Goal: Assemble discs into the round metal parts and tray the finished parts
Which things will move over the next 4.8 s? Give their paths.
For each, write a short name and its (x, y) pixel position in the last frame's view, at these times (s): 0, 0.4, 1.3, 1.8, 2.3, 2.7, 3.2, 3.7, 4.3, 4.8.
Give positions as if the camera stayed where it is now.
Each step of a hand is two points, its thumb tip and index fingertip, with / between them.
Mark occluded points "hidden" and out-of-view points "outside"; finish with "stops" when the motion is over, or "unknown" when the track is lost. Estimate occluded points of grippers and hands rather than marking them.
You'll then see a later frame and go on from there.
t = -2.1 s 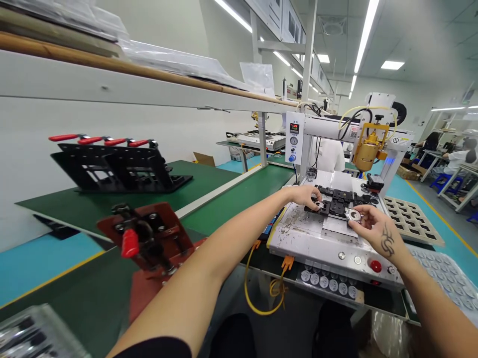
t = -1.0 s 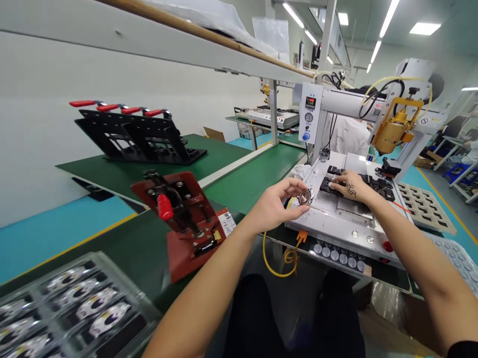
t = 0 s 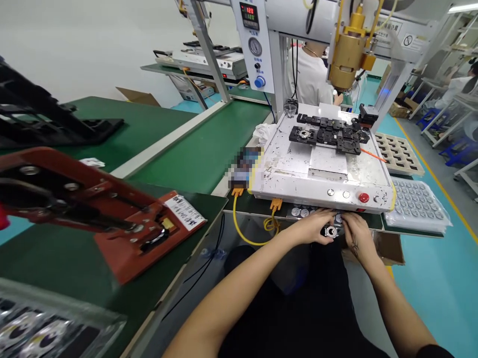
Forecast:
round metal watch case: (330, 232) (327, 237) (330, 226) (304, 236) (295, 243) (294, 247) (296, 247) (297, 247) (288, 240) (272, 246)
small silver disc: (338, 219) (335, 223) (352, 228) (325, 233) (319, 243) (301, 247) (297, 248) (298, 249) (290, 240) (275, 246)
left hand: (330, 244)/(332, 232) (327, 250)/(330, 238) (330, 236)/(331, 223) (310, 247)/(307, 226) (295, 243)/(304, 228) (294, 245)/(304, 229) (296, 247)/(305, 229) (301, 252)/(307, 232) (294, 248)/(292, 222) (284, 247)/(283, 241)
right hand: (345, 223)/(338, 217) (337, 227)/(333, 219) (354, 227)/(351, 221) (328, 228)/(330, 232) (323, 238)/(328, 246) (308, 240)/(314, 248) (306, 241)/(311, 249) (306, 243)/(312, 251) (300, 239)/(301, 240) (284, 242)/(288, 241)

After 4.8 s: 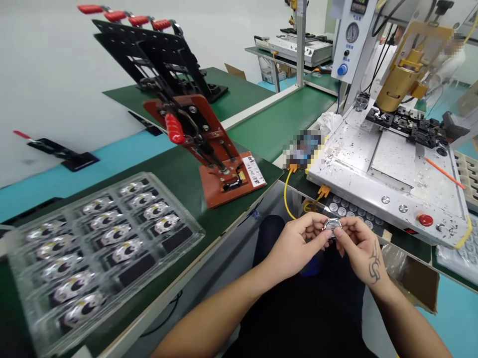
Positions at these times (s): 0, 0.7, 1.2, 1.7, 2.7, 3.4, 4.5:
round metal watch case: (332, 227) (294, 226) (249, 207) (227, 182) (206, 184) (175, 191) hidden
round metal watch case: (232, 183) (232, 183) (232, 183) (232, 183) (148, 205) (130, 210) (234, 217)
small silver disc: (332, 228) (295, 227) (249, 207) (227, 182) (206, 184) (175, 191) hidden
red toggle press handle: (174, 128) (174, 128) (174, 128) (174, 128) (174, 128) hidden (142, 126)
left hand: (335, 232)/(332, 226) (306, 219)/(308, 215) (215, 119)/(179, 144) (151, 140)/(165, 146) (147, 217)/(148, 205) (116, 226)/(118, 204) (225, 233)/(229, 208)
right hand: (335, 227)/(335, 228) (314, 225)/(301, 206) (292, 198)/(292, 178) (259, 183)/(259, 173) (233, 187)/(223, 179) unknown

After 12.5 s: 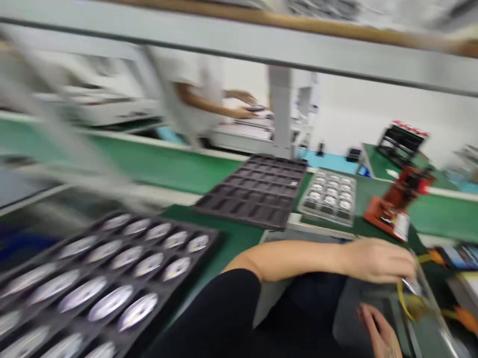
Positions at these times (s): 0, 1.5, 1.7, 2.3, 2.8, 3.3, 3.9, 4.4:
round metal watch case: (410, 286) hidden hidden outside outside outside stops
left hand: (409, 288)/(408, 292) outside outside outside outside (477, 339)/outside outside outside

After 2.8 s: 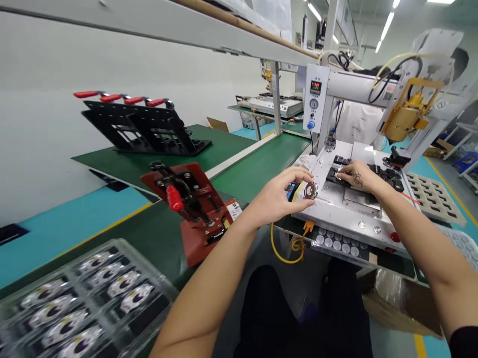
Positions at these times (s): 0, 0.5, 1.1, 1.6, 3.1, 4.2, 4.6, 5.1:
round metal watch case: (308, 191) (314, 246) (346, 266) (345, 265) (273, 279) (298, 268) stops
round metal watch case: (340, 176) (351, 179) (351, 179) (351, 179) hidden hidden hidden hidden
small silver disc: hidden hidden (355, 256) hidden (310, 259) (317, 266) stops
left hand: (313, 200)/(312, 186) (314, 260)/(315, 240) (347, 276)/(352, 265) (344, 274)/(350, 264) (264, 277)/(279, 263) (293, 267)/(300, 254) stops
right hand: (336, 174)/(338, 174) (420, 239)/(431, 245) (358, 257)/(352, 250) (362, 275)/(354, 275) (307, 262)/(311, 256) (320, 260)/(326, 270) stops

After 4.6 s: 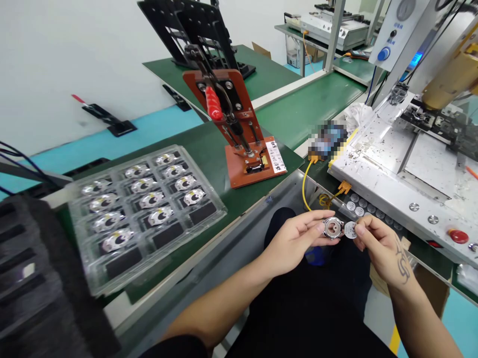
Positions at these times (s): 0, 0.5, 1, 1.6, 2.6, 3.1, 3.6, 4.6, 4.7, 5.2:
round metal watch case: (254, 165) (254, 165) (254, 165) (254, 165) (254, 165) (254, 165) (252, 164) (248, 161) (243, 161) (95, 176)
round metal watch case: (333, 228) (334, 230) (335, 232) (334, 232) (328, 222) (310, 219) (311, 178) (272, 156) (268, 157) (248, 162)
small silver disc: hidden hidden hidden hidden hidden hidden hidden (249, 161) (245, 161) (100, 176)
small silver disc: (350, 230) (348, 230) (337, 233) (335, 233) (329, 223) (311, 220) (311, 178) (272, 156) (268, 157) (248, 162)
left hand: (330, 225)/(337, 213) (330, 226)/(338, 214) (335, 229)/(341, 215) (337, 234)/(343, 218) (333, 231)/(329, 222) (315, 222)/(312, 219) (262, 97)/(218, 126) (257, 169)/(256, 163) (250, 170)/(251, 163) (122, 182)/(131, 165)
right hand: (356, 226)/(358, 238) (355, 227)/(356, 237) (343, 229)/(344, 238) (341, 230)/(344, 238) (330, 225)/(331, 219) (316, 230)/(305, 211) (308, 187)/(307, 168) (268, 163)/(269, 155) (266, 164)/(267, 157) (250, 165)/(256, 160)

